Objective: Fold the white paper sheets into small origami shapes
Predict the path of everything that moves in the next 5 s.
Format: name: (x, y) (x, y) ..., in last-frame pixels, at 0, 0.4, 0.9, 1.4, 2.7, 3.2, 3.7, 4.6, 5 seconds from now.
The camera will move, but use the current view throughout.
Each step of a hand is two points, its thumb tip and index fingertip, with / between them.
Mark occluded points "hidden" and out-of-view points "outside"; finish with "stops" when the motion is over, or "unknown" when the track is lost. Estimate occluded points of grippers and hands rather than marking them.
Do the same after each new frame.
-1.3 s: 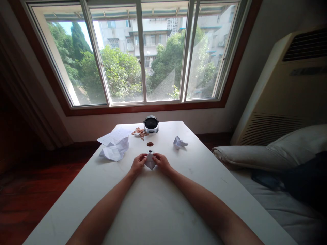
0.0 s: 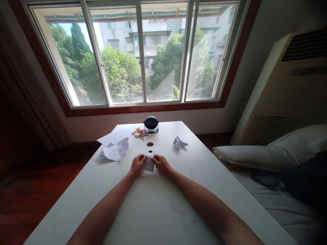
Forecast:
right hand: (151, 159)/(154, 163) (152, 158)/(154, 162) (153, 157)/(152, 156) (154, 156)/(153, 155) (151, 160)/(151, 159) (152, 159)/(152, 159) (152, 159)/(152, 157) (153, 157)/(153, 156) (153, 156)/(154, 161)

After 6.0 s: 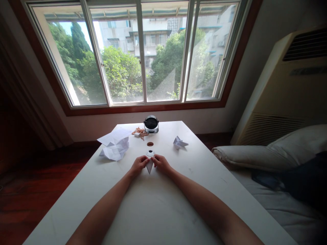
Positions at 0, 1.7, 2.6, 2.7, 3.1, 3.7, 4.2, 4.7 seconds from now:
folded white origami paper: (150, 165) (151, 157) (150, 156) (150, 156) (151, 159) stops
right hand: (151, 158)/(153, 162) (152, 158)/(152, 163) (151, 158)/(152, 164) (152, 158)/(152, 164) (153, 157)/(153, 161) (153, 158)/(150, 158) (154, 160)/(150, 160) (154, 156)/(151, 155)

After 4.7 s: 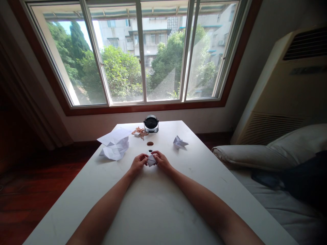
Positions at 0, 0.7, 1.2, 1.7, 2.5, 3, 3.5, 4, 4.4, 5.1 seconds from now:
right hand: (154, 156)/(151, 155) (152, 157)/(153, 158) (152, 158)/(153, 158) (151, 159)/(151, 156) (151, 159)/(151, 160) stops

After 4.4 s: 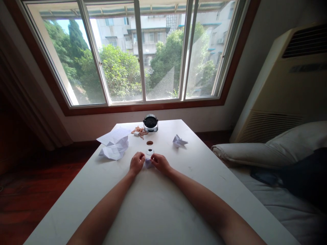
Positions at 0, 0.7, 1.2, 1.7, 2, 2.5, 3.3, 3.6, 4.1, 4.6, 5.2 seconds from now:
folded white origami paper: (148, 163) (148, 162) (146, 161) (149, 158) (149, 158) (148, 157) (149, 158) (150, 158) (150, 159) (147, 157) (148, 155)
left hand: (144, 156)/(145, 158) (144, 158)/(146, 158) (141, 158)/(144, 160) (143, 156)/(143, 159) (145, 159)/(144, 158) (147, 160)/(146, 161) (148, 160)/(147, 163) (149, 161)/(147, 165) (148, 161)/(148, 163) (147, 157)/(148, 156) (147, 154)/(146, 158)

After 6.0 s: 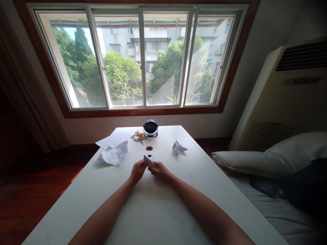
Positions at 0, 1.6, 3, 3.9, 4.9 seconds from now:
left hand: (148, 162)/(149, 167) (150, 165)/(151, 171) (152, 166)/(152, 171) (141, 158)/(142, 168) (139, 159)/(140, 161)
right hand: (149, 169)/(149, 170) (152, 161)/(153, 166) (154, 160)/(153, 168) (155, 158)/(155, 169) (157, 158)/(155, 161)

